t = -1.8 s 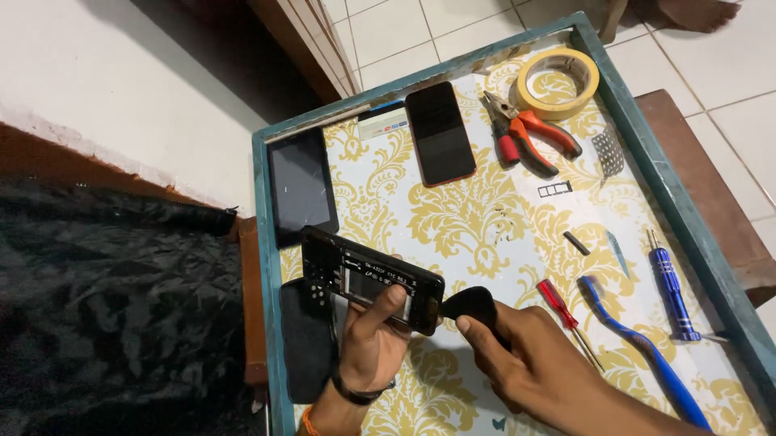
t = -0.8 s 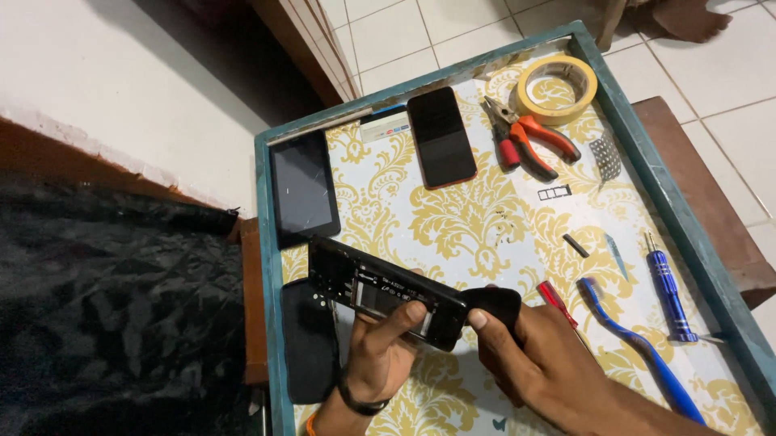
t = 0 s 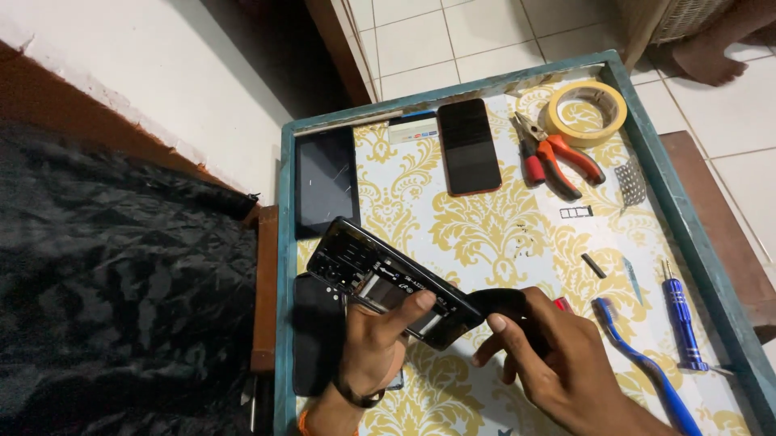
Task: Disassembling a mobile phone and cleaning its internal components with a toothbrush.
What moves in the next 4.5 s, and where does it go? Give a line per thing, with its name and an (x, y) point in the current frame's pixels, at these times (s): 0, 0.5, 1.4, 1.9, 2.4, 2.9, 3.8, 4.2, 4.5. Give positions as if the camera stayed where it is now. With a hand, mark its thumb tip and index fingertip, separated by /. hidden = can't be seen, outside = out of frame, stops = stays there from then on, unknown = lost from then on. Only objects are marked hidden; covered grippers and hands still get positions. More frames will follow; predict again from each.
black smartphone with exposed battery: (393, 283) (407, 288) (441, 319) (404, 289) (453, 331) (426, 311) (429, 307) (454, 325) (450, 324)
black pry tool: (512, 312) (504, 311) (515, 300) (503, 319) (534, 297) (510, 314) (502, 326) (536, 303) (539, 298)
black phone midframe: (393, 283) (407, 288) (441, 319) (404, 289) (453, 331) (426, 311) (429, 307) (454, 325) (450, 324)
left hand: (432, 297)/(413, 278) (448, 310)/(431, 289) (470, 329)/(462, 318) (430, 303)/(436, 298) (485, 349)/(479, 324) (454, 325)/(443, 304) (449, 320)/(457, 313) (484, 343)/(476, 335) (480, 343)/(475, 333)
right hand: (494, 322)/(484, 319) (486, 319)/(480, 325) (498, 300)/(498, 319) (489, 330)/(502, 352) (512, 301)/(518, 323) (491, 324)/(510, 351) (486, 339)/(501, 356) (516, 309)/(520, 329) (521, 303)/(513, 313)

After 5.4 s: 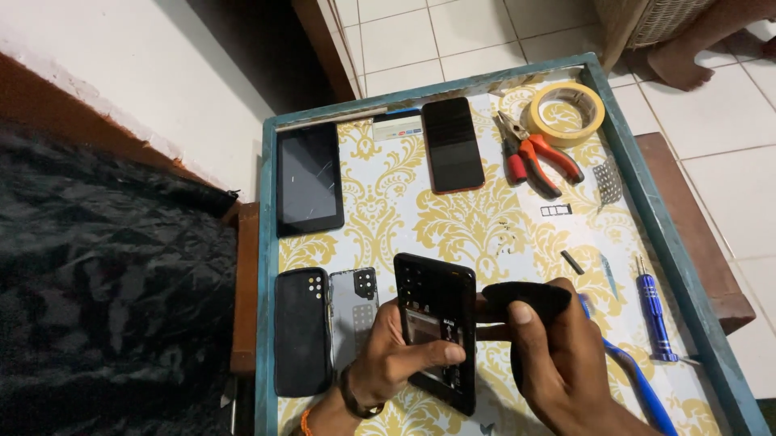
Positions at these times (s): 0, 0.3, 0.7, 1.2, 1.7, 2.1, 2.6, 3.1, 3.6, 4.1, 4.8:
black smartphone with exposed battery: (436, 329) (437, 330) (458, 345) (449, 337) (442, 331) (437, 329) (414, 341) (411, 343) (416, 342) (415, 332) (420, 328)
black pry tool: (530, 305) (524, 306) (535, 299) (532, 305) (528, 309) (537, 331) (517, 343) (520, 356) (520, 354) (514, 349) (522, 347)
black phone midframe: (436, 329) (437, 330) (458, 345) (449, 337) (442, 331) (437, 329) (414, 348) (412, 348) (416, 342) (415, 332) (420, 328)
left hand: (464, 349)/(481, 308) (467, 350)/(475, 319) (486, 368)/(481, 348) (481, 357)/(490, 332) (459, 359)/(459, 331) (438, 335)/(437, 317) (418, 325)/(419, 321) (434, 337)/(427, 334) (438, 348)/(438, 336) (440, 343)/(434, 329) (437, 332)/(437, 323)
right hand: (522, 307)/(504, 299) (515, 311)/(515, 321) (523, 304)/(504, 283) (521, 315)/(529, 331) (514, 319)/(504, 326) (564, 343)/(538, 330) (508, 348)/(489, 347) (510, 357)/(492, 353) (514, 359)/(500, 357) (511, 350)/(504, 352) (520, 350)/(513, 342)

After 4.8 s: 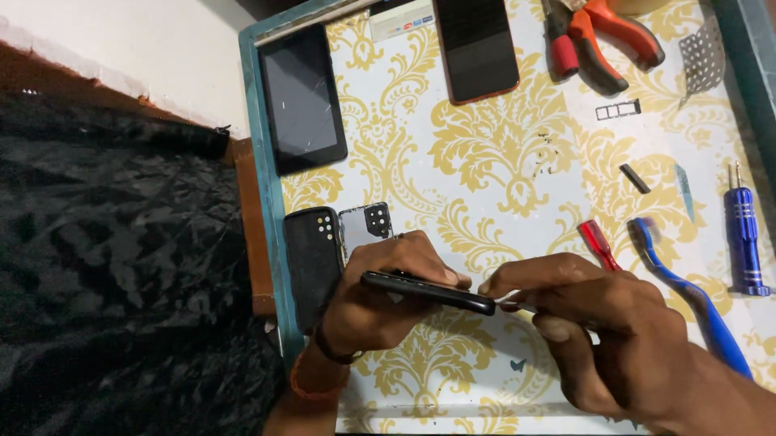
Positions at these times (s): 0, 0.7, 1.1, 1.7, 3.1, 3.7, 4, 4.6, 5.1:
black smartphone with exposed battery: (428, 292) (442, 283) (436, 282) (428, 276) (472, 301) (462, 305) (469, 310) (482, 312) (476, 292)
black pry tool: (560, 319) (583, 297) (554, 294) (526, 289) (578, 284) (584, 313) (580, 315) (563, 310) (551, 288)
black phone midframe: (428, 292) (442, 283) (436, 282) (428, 276) (472, 301) (462, 305) (469, 310) (482, 312) (476, 292)
left hand: (448, 296)/(449, 286) (451, 310)/(423, 240) (445, 276)/(431, 215) (426, 262)/(411, 201) (484, 317)/(468, 259) (458, 321)/(450, 286) (464, 318)/(457, 289) (480, 324)/(484, 290) (476, 311)/(464, 278)
right hand: (557, 324)/(547, 310) (565, 307)/(556, 300) (531, 299)/(513, 292) (508, 299)/(487, 293) (557, 293)/(530, 268) (567, 320)/(520, 305) (556, 324)/(511, 301) (536, 319)/(522, 309) (522, 296)/(510, 283)

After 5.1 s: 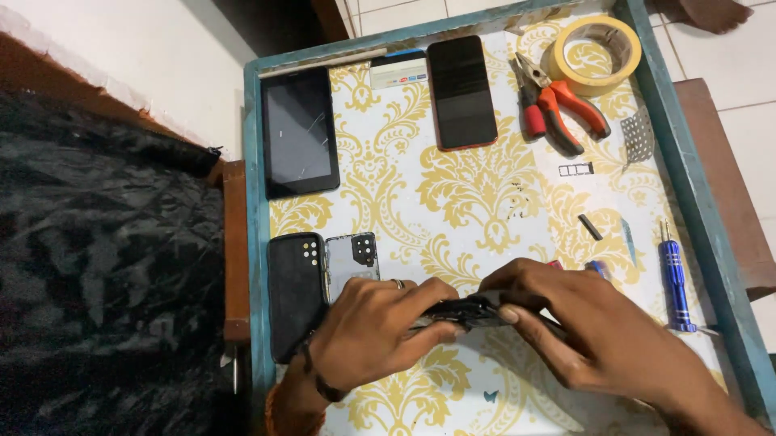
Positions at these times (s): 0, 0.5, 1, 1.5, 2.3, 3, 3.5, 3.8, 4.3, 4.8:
black smartphone with exposed battery: (461, 312) (438, 309) (467, 242) (468, 250) (359, 241) (348, 245) (337, 244) (332, 245) (331, 249) (370, 261)
black pry tool: (527, 309) (511, 264) (598, 265) (579, 270) (524, 295) (465, 331) (470, 326) (469, 325) (468, 328) (481, 312)
black phone midframe: (461, 312) (438, 309) (467, 242) (468, 250) (359, 241) (348, 245) (337, 244) (332, 245) (331, 249) (370, 261)
left hand: (459, 331)/(449, 301) (445, 310)/(437, 284) (344, 303)/(393, 201) (453, 308)/(441, 239) (335, 231)/(357, 224) (343, 246)/(361, 242) (344, 257)/(359, 243) (339, 261)/(355, 244) (341, 261)/(354, 244) (397, 273)/(382, 243)
right hand: (504, 314)/(491, 305) (462, 298)/(475, 249) (557, 234)/(582, 228) (550, 230)/(572, 251) (496, 307)/(497, 289) (447, 342)/(433, 310) (454, 337)/(441, 310) (452, 333)/(437, 305) (451, 336)/(434, 304) (467, 327)/(466, 327)

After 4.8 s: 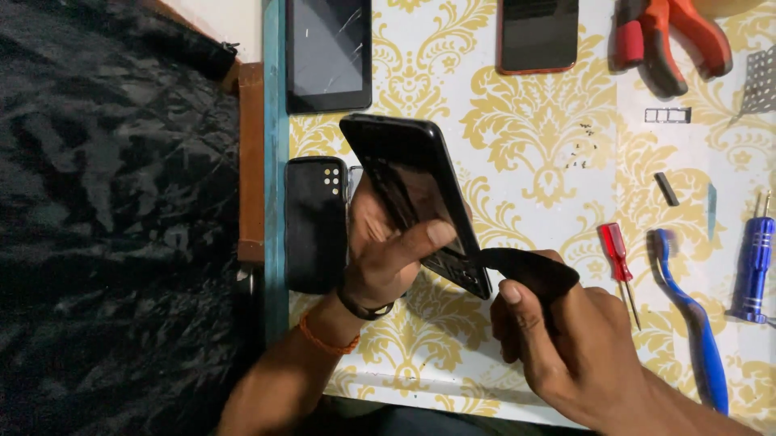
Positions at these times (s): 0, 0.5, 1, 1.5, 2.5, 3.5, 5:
black smartphone with exposed battery: (415, 203) (475, 230) (510, 232) (471, 254) (485, 255) (470, 265) (430, 191)
black pry tool: (536, 277) (618, 262) (710, 230) (601, 288) (573, 298) (572, 329) (577, 215)
black phone midframe: (415, 203) (475, 230) (510, 232) (471, 270) (486, 275) (470, 281) (439, 246)
left hand: (448, 222)/(432, 183) (504, 259)/(507, 222) (508, 256)/(496, 219) (473, 237)/(467, 229) (443, 240)/(443, 232) (438, 274)/(477, 242) (450, 198)/(433, 154)
right hand: (517, 292)/(514, 291) (563, 275)/(557, 260) (636, 235)/(601, 222) (614, 258)/(574, 257) (615, 280)/(568, 262) (616, 348)/(568, 279) (578, 212)/(604, 188)

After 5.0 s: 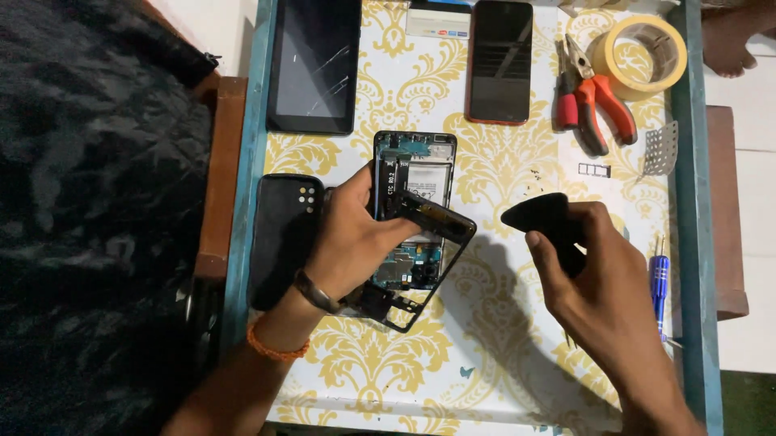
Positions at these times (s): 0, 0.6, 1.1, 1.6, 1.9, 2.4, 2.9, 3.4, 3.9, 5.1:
black smartphone with exposed battery: (410, 212) (419, 232) (444, 242) (424, 240) (421, 240) (419, 240) (417, 247) (420, 265) (422, 277) (408, 292)
black pry tool: (548, 233) (493, 284) (471, 299) (471, 299) (471, 299) (471, 299) (471, 299) (471, 299) (471, 299) (505, 298)
black phone midframe: (415, 263) (426, 275) (457, 279) (490, 278) (494, 274) (501, 269) (530, 256) (559, 254) (550, 253) (437, 155)
left hand: (427, 219)/(414, 179) (434, 224)/(425, 183) (465, 242)/(448, 200) (400, 177)/(415, 166) (396, 177)/(397, 156) (404, 178)/(416, 165) (412, 184)/(389, 214) (417, 201)/(414, 208) (425, 212)/(416, 213) (405, 184)/(410, 176)
right hand: (534, 238)/(553, 220) (495, 261)/(503, 249) (510, 236)/(507, 222) (548, 229)/(545, 218) (554, 228)/(553, 214) (565, 225)/(564, 209) (602, 213)/(602, 196) (628, 200)/(622, 183) (617, 203)/(614, 185) (511, 289)/(518, 255)

